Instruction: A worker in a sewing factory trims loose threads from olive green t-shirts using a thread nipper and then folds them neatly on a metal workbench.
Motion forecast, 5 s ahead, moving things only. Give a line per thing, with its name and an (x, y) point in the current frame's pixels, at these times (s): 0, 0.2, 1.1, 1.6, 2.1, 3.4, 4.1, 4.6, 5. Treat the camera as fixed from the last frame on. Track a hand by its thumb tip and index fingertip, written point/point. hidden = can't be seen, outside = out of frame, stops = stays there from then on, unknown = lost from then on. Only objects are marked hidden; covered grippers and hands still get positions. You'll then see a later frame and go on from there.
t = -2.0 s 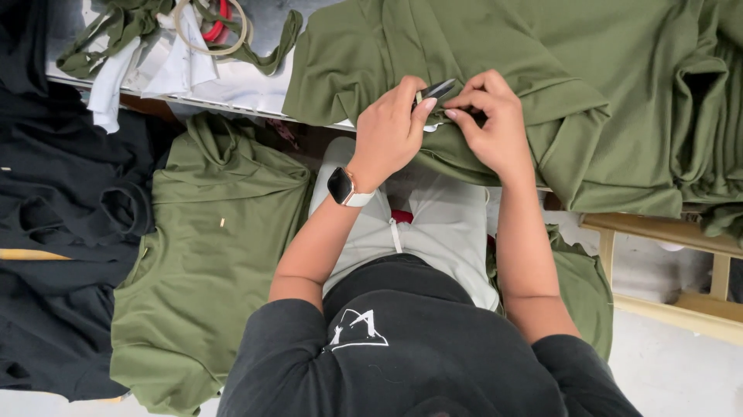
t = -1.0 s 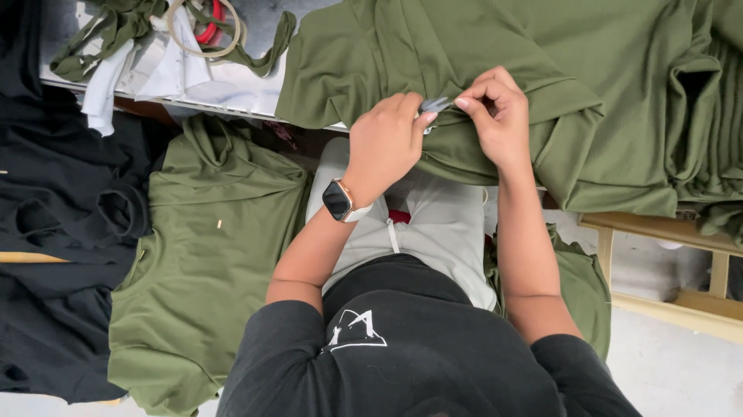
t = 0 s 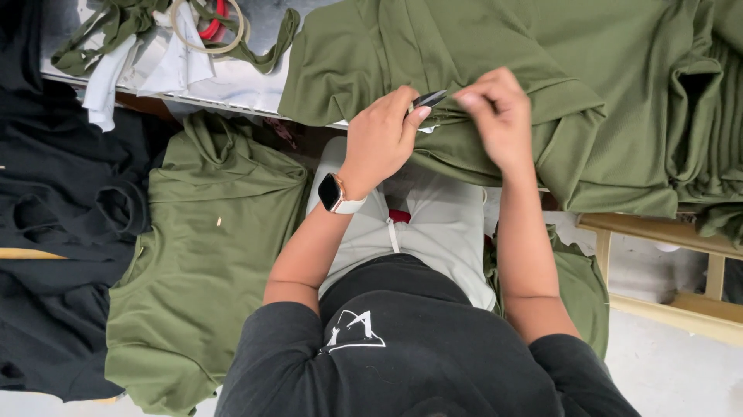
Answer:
thread nipper: (425, 101) (423, 103) (417, 105) (426, 113) (427, 107) (417, 90) (477, 76) (250, 27) (522, 162)
olive green t-shirt: (485, 72) (484, 72) (484, 72) (481, 72) (484, 73) (485, 72) (510, 90) stops
left hand: (421, 108)/(412, 108) (423, 108)/(409, 105) (421, 105)/(405, 111) (426, 115)/(409, 118) (427, 104)/(408, 114) (414, 96)/(409, 96) (490, 117)/(474, 74) (277, 14)/outside (507, 171)/(523, 146)
right hand: (459, 97)/(456, 98) (452, 102)/(452, 106) (477, 86)/(475, 105) (456, 102)/(452, 108) (462, 100)/(460, 107) (458, 101)/(449, 106) (621, 176)/(616, 179) (575, 187)/(618, 187) (593, 191)/(653, 199)

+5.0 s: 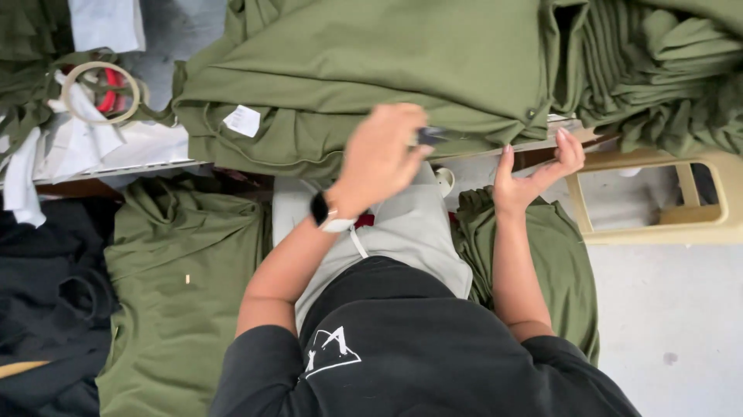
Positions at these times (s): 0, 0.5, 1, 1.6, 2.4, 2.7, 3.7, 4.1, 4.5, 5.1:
thread nipper: (427, 136) (369, 65) (294, 88) (340, 105) (332, 119) (340, 123) (377, 208) (374, 201) (354, 167) (345, 159)
olive green t-shirt: (389, 75) (401, 80) (373, 84) (372, 75) (373, 78) (368, 78) (366, 94) stops
left hand: (419, 148)/(421, 121) (385, 67)/(377, 60) (310, 85)/(301, 78) (306, 118)/(326, 101) (340, 126)/(326, 120) (346, 127)/(329, 126) (373, 171)/(371, 184) (366, 163)/(377, 171) (367, 148)/(381, 150) (381, 162)/(376, 158)
right hand: (507, 142)/(559, 133) (504, 125)/(516, 121) (474, 141)/(461, 144) (366, 124)/(361, 125) (360, 129)/(357, 134) (384, 116)/(383, 129) (457, 148)/(460, 176) (437, 149)/(451, 162) (426, 163)/(428, 173) (429, 170)/(433, 178)

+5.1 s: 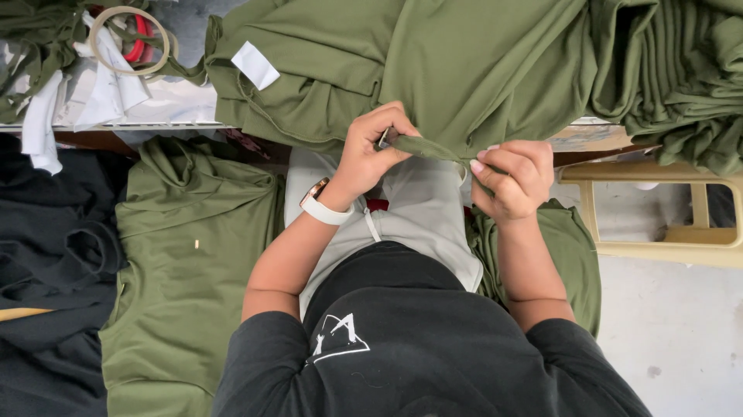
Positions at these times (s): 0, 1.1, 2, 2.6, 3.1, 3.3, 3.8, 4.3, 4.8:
thread nipper: (385, 138) (420, 147) (415, 151) (421, 181) (408, 148) (409, 136) (407, 132) (203, 122) (181, 109)
left hand: (423, 145)/(419, 140) (454, 150)/(448, 165) (451, 165)/(447, 163) (451, 169)/(443, 172) (439, 146)/(437, 160) (436, 141)/(437, 156) (432, 136)/(436, 150) (210, 116)/(218, 112) (223, 99)/(193, 88)
right hand: (473, 159)/(475, 167) (490, 175)/(468, 179) (475, 170)/(478, 185) (486, 161)/(465, 173) (478, 160)/(469, 173) (474, 155)/(470, 170) (463, 156)/(475, 168) (531, 111)/(539, 107) (230, 68)/(239, 59)

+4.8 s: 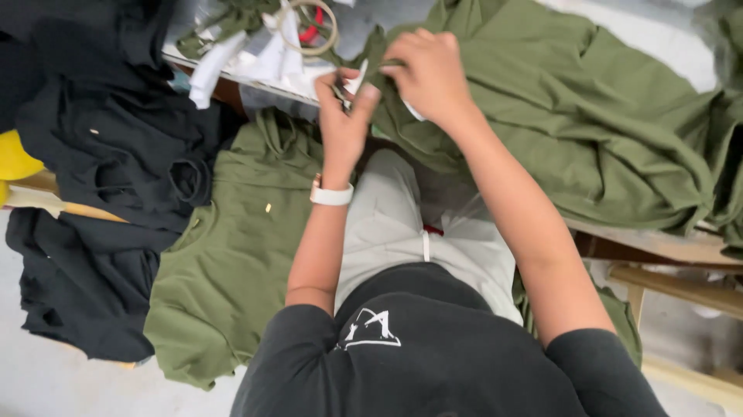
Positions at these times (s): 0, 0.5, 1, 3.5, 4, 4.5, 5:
thread nipper: (345, 90) (487, 150) (489, 203) (299, 42) stops
olive green t-shirt: (540, 116) (531, 111) (535, 117) (568, 111) (538, 112) (532, 113) (526, 119)
left hand: (374, 94)/(353, 78) (494, 147)/(503, 144) (490, 168)/(499, 177) (496, 82)/(494, 84) (438, 162)/(449, 140) (476, 142)/(480, 142) (504, 183)/(505, 181)
right hand: (385, 73)/(395, 68) (537, 139)/(546, 124) (537, 166)/(535, 178) outside (493, 358)/(538, 325) (476, 172)/(499, 161) (516, 187)/(515, 186)

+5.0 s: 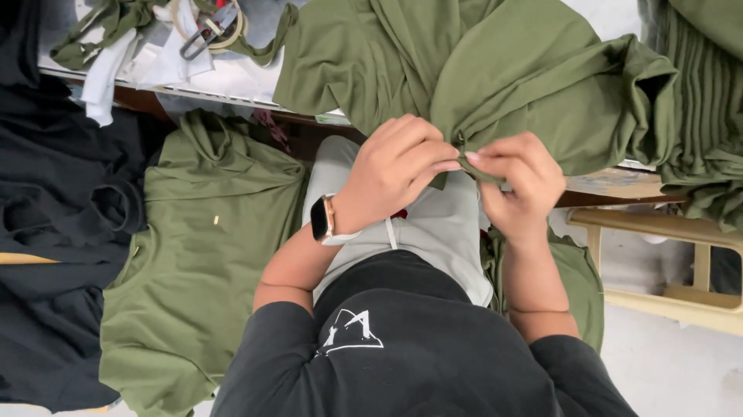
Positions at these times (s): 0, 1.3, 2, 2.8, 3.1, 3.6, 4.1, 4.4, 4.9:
olive green t-shirt: (470, 83) (461, 83) (451, 75) (444, 74) (462, 81) (460, 78) (447, 83) (418, 77) (407, 39)
left hand: (457, 158)/(457, 155) (464, 185)/(457, 174) (445, 173)/(446, 168) (430, 156)/(440, 150) (422, 164)/(442, 159) (434, 163)/(437, 165) (420, 161)/(421, 152) (388, 144)/(388, 132) (333, 187)/(330, 174)
right hand: (471, 158)/(470, 157) (486, 190)/(473, 184) (485, 161)/(464, 172) (463, 141)/(462, 136) (464, 152)/(471, 162) (471, 158)/(477, 169) (456, 158)/(454, 160) (444, 104)/(426, 117) (419, 59)/(413, 51)

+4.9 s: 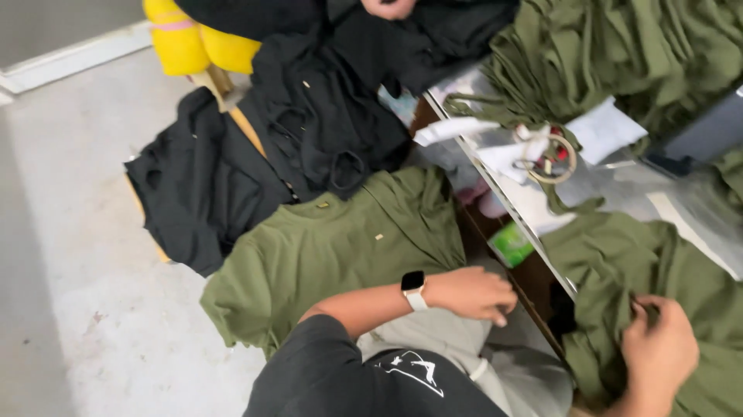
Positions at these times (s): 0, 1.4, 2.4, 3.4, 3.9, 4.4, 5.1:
olive green t-shirt: (644, 290) (620, 276) (621, 287) hidden hidden (622, 294) (643, 298)
left hand: (502, 323)/(503, 310) (383, 279)/(361, 277) (382, 275)/(360, 272) (383, 275)/(362, 273) (382, 274)/(361, 273) (381, 277)/(363, 277) (385, 282)/(369, 279)
right hand: (640, 309)/(641, 300) (642, 308)/(639, 310) (673, 304)/(668, 303) unknown

